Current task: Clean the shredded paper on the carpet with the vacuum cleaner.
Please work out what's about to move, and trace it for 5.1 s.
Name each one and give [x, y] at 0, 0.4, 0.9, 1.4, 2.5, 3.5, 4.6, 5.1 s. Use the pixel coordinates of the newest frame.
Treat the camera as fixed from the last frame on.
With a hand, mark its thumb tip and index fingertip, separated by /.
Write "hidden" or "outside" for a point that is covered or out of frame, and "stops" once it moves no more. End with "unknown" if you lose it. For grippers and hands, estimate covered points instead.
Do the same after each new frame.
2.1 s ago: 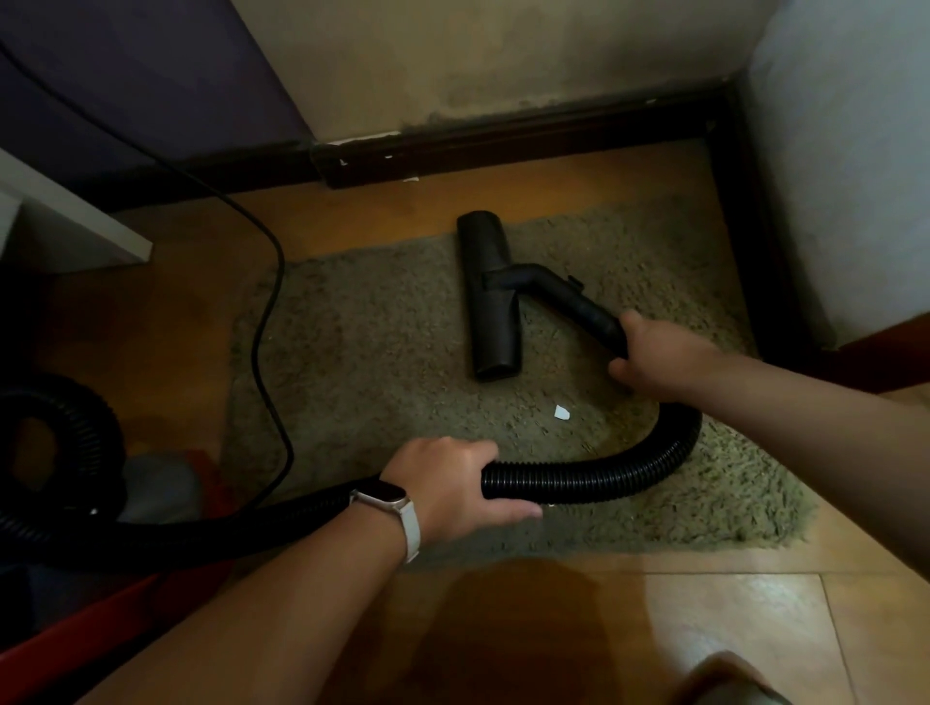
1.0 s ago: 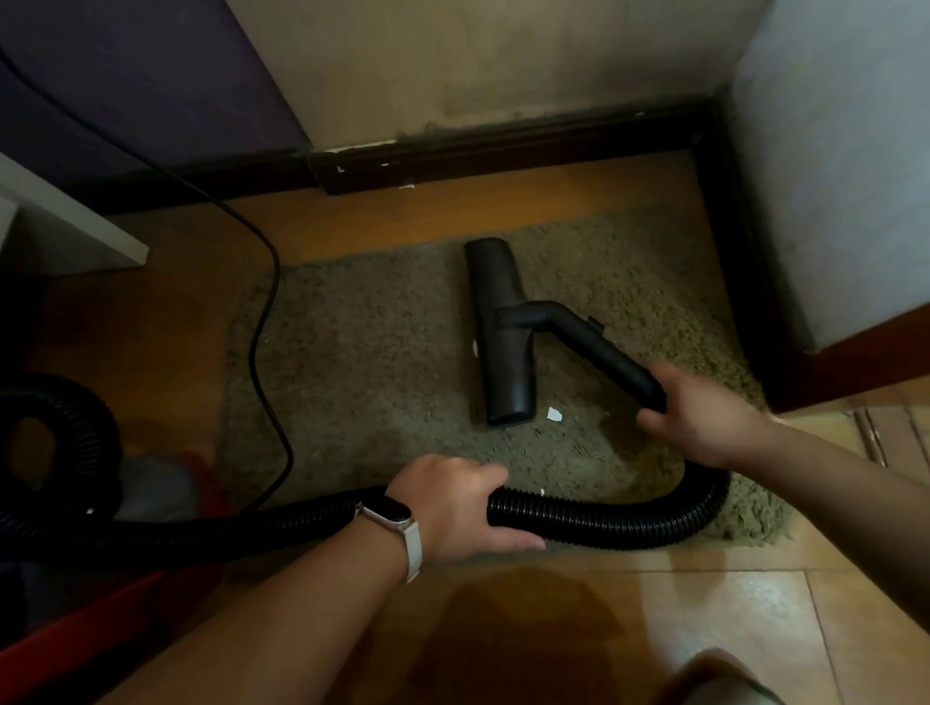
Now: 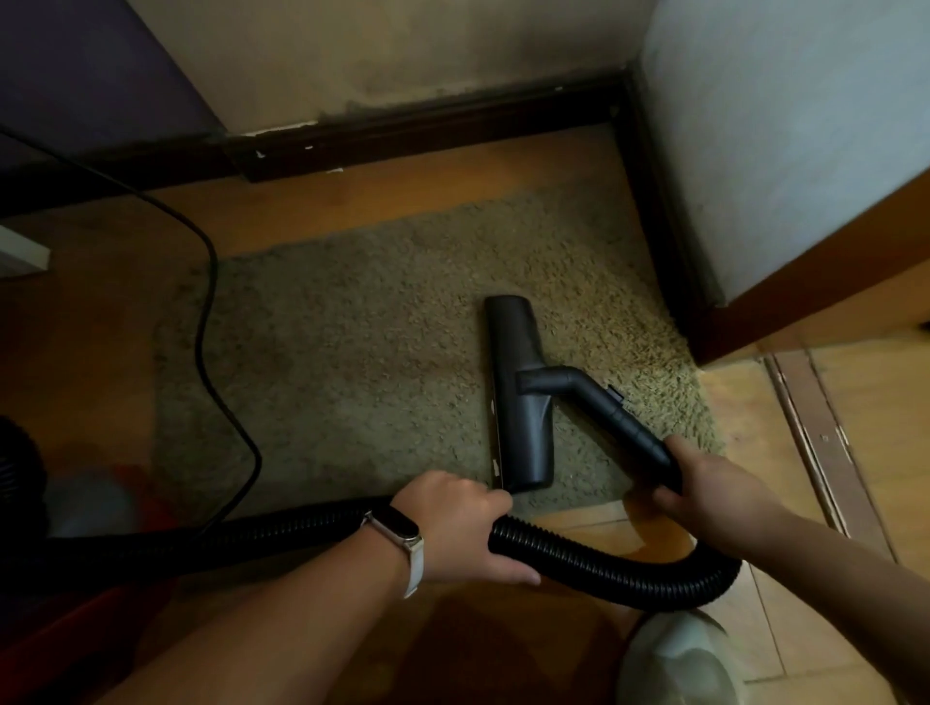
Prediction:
black vacuum hose with floor nozzle: [593, 397] [562, 393] [566, 389] [627, 422] [538, 354] [546, 362] [479, 351] [564, 366]
left hand: [539, 575]/[495, 522] [525, 564]/[479, 520] [513, 576]/[473, 529] [537, 623]/[502, 556] [494, 560]/[451, 518] [510, 568]/[467, 525] [479, 560]/[436, 521] [523, 571]/[478, 522]
right hand: [653, 491]/[663, 466] [625, 476]/[633, 447] [625, 480]/[635, 456] [690, 535]/[704, 511] [602, 429]/[611, 404] [610, 437]/[621, 411] [544, 409]/[553, 385] [628, 452]/[635, 429]

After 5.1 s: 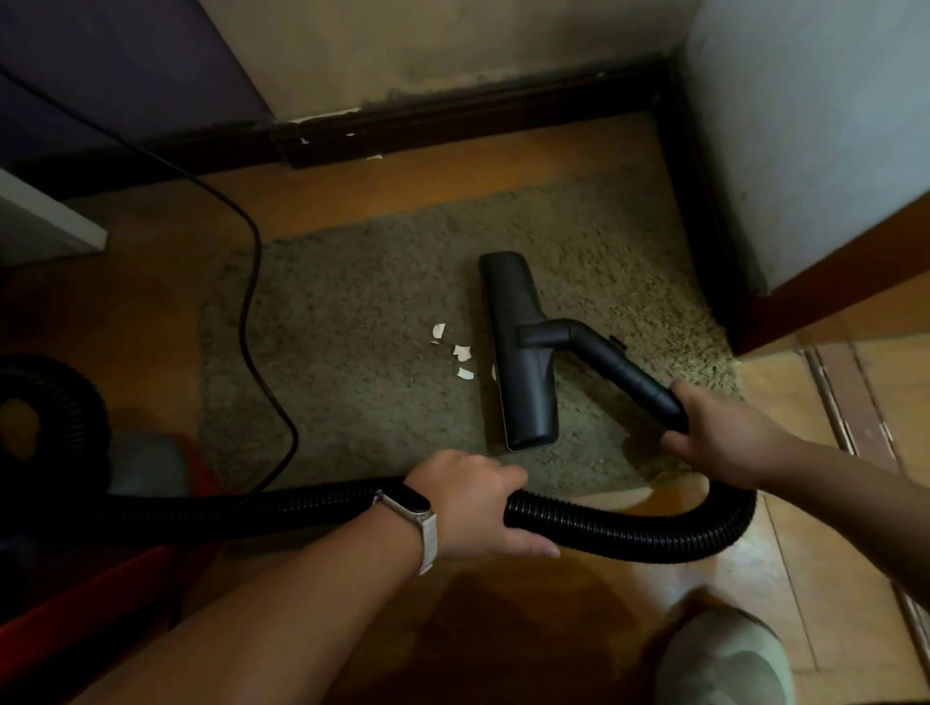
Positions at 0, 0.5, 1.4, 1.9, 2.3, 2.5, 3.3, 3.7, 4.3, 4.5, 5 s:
black vacuum hose with floor nozzle: [599, 350] [590, 403] [526, 319] [467, 347] [576, 318] [622, 306] [498, 345] [657, 341] [498, 376] [483, 373] [608, 324]
left hand: [555, 545]/[510, 499] [555, 579]/[513, 530] [510, 534]/[469, 498] [487, 536]/[447, 507] [539, 510]/[496, 478] [550, 508]/[504, 476] [501, 530]/[463, 497] [587, 525]/[538, 482] [493, 538]/[457, 506] [485, 541]/[451, 504] [546, 517]/[504, 478]
right hand: [660, 439]/[668, 416] [658, 485]/[671, 457] [590, 386]/[600, 362] [549, 391]/[555, 365] [639, 394]/[639, 363] [668, 395]/[673, 366] [575, 397]/[580, 372] [722, 437]/[731, 414] [572, 422]/[575, 397] [558, 420]/[561, 392] [664, 411]/[674, 387]

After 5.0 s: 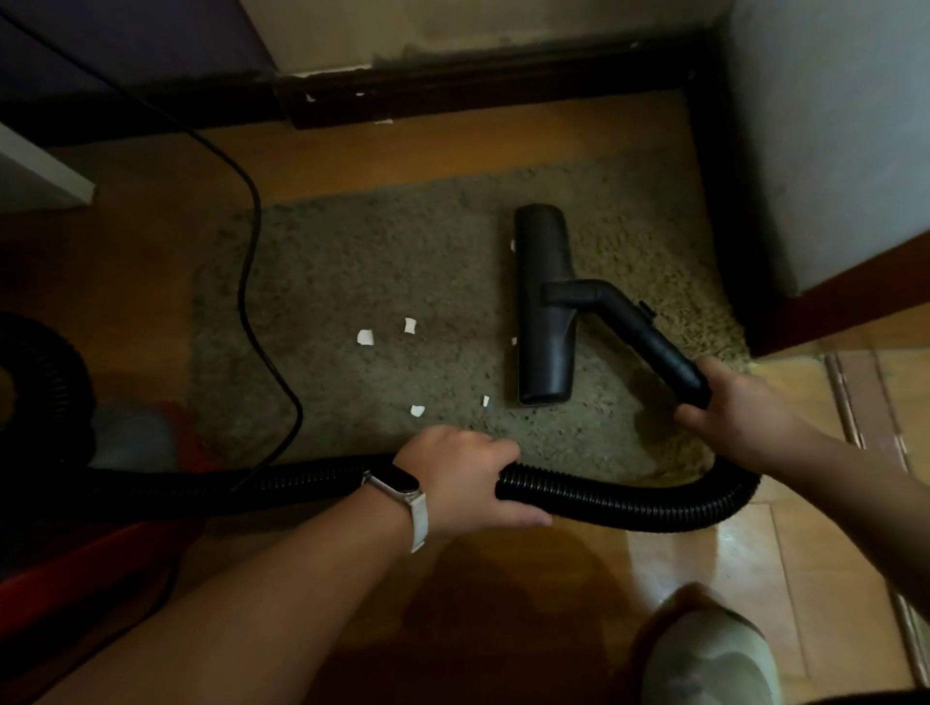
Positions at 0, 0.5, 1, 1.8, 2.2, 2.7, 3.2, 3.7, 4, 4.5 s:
black vacuum hose with floor nozzle: [625, 317] [541, 343] [519, 324] [501, 286] [526, 305] [414, 325] [383, 329] [439, 305] [464, 287] [525, 334]
left hand: [549, 516]/[506, 471] [521, 527]/[481, 485] [507, 525]/[469, 489] [493, 514]/[453, 484] [510, 504]/[472, 470] [443, 522]/[410, 496] [423, 519]/[392, 496] [449, 504]/[414, 484] [458, 499]/[425, 474] [518, 515]/[479, 477]
right hand: [675, 410]/[686, 386] [601, 406]/[612, 392] [588, 388]/[598, 374] [565, 350]/[566, 330] [599, 367]/[596, 342] [492, 361]/[498, 342] [462, 358]/[469, 337] [507, 352]/[511, 338] [535, 348]/[538, 331] [608, 389]/[604, 362]

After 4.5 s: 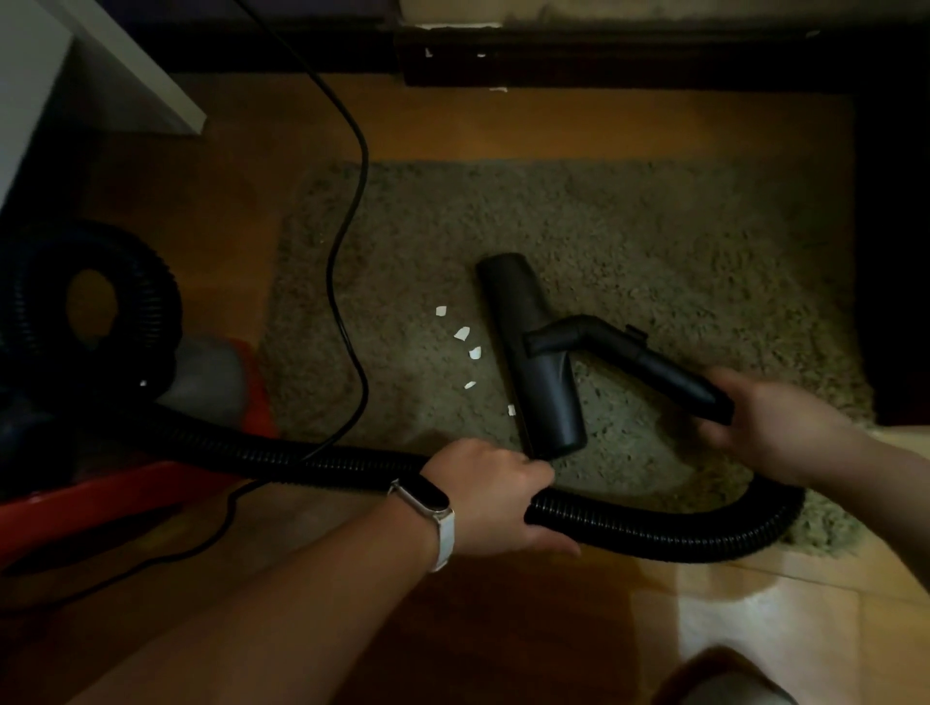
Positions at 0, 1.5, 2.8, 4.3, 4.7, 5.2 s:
black vacuum hose with floor nozzle: [616, 346] [633, 337] [553, 347] [550, 334] [612, 335] [499, 352]
left hand: [578, 542]/[538, 488] [581, 534]/[543, 482] [531, 562]/[490, 515] [521, 557]/[482, 512] [569, 544]/[530, 497] [511, 585]/[473, 532]
right hand: [695, 424]/[696, 393] [702, 421]/[710, 394] [621, 420]/[636, 400] [612, 410]/[630, 393] [674, 416]/[697, 403] [587, 410]/[591, 380]

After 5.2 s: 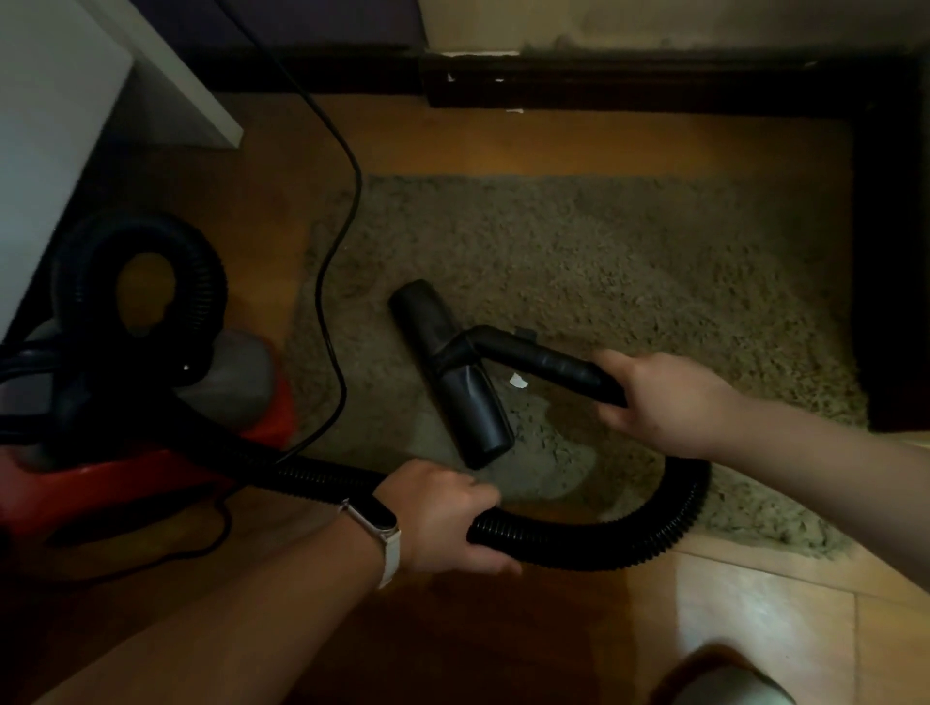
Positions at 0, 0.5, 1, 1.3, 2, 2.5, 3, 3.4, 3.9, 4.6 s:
black vacuum hose with floor nozzle: [511, 350] [486, 366] [521, 348] [444, 382] [527, 367] [434, 382] [488, 361] [519, 360] [464, 361] [614, 407]
left hand: [518, 565]/[484, 518] [416, 554]/[401, 499] [429, 548]/[404, 490] [404, 576]/[382, 513] [436, 564]/[419, 502] [398, 575]/[378, 513] [409, 563]/[387, 503] [419, 561]/[405, 500] [418, 552]/[397, 500] [500, 588]/[476, 523]
right hand: [593, 408]/[598, 380] [557, 424]/[565, 413] [594, 424]/[594, 404] [521, 426]/[519, 395] [605, 439]/[611, 417] [518, 424]/[514, 399] [570, 415]/[571, 390] [594, 426]/[601, 405] [536, 415]/[542, 394] [670, 507]/[673, 482]

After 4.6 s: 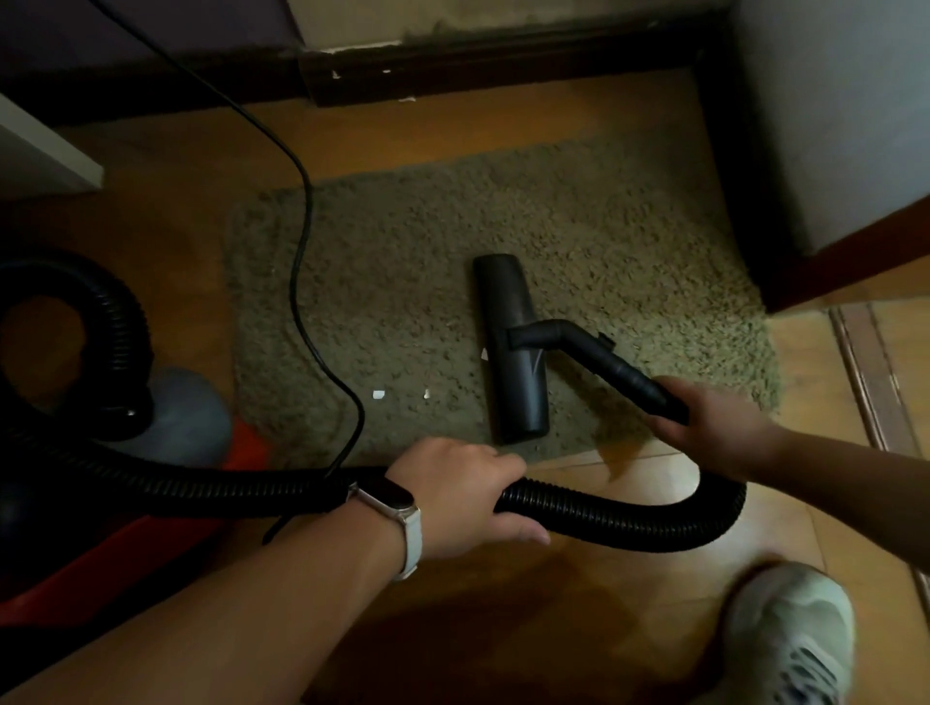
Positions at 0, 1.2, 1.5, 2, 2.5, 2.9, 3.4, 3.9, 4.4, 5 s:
black vacuum hose with floor nozzle: [587, 350] [589, 339] [595, 337] [482, 339] [417, 355] [415, 366] [474, 342] [434, 360] [434, 362] [421, 365]
left hand: [553, 532]/[507, 489] [545, 536]/[498, 491] [544, 543]/[502, 497] [500, 542]/[466, 498] [468, 543]/[430, 505] [446, 542]/[407, 508] [473, 529]/[432, 494] [465, 527]/[424, 497] [455, 519]/[417, 495] [452, 536]/[409, 510]
right hand: [649, 421]/[645, 400] [647, 405]/[652, 388] [645, 402]/[658, 384] [546, 382]/[553, 362] [493, 382]/[497, 357] [485, 386]/[487, 354] [543, 375]/[555, 367] [504, 384]/[516, 375] [495, 389]/[515, 367] [486, 388]/[508, 365]

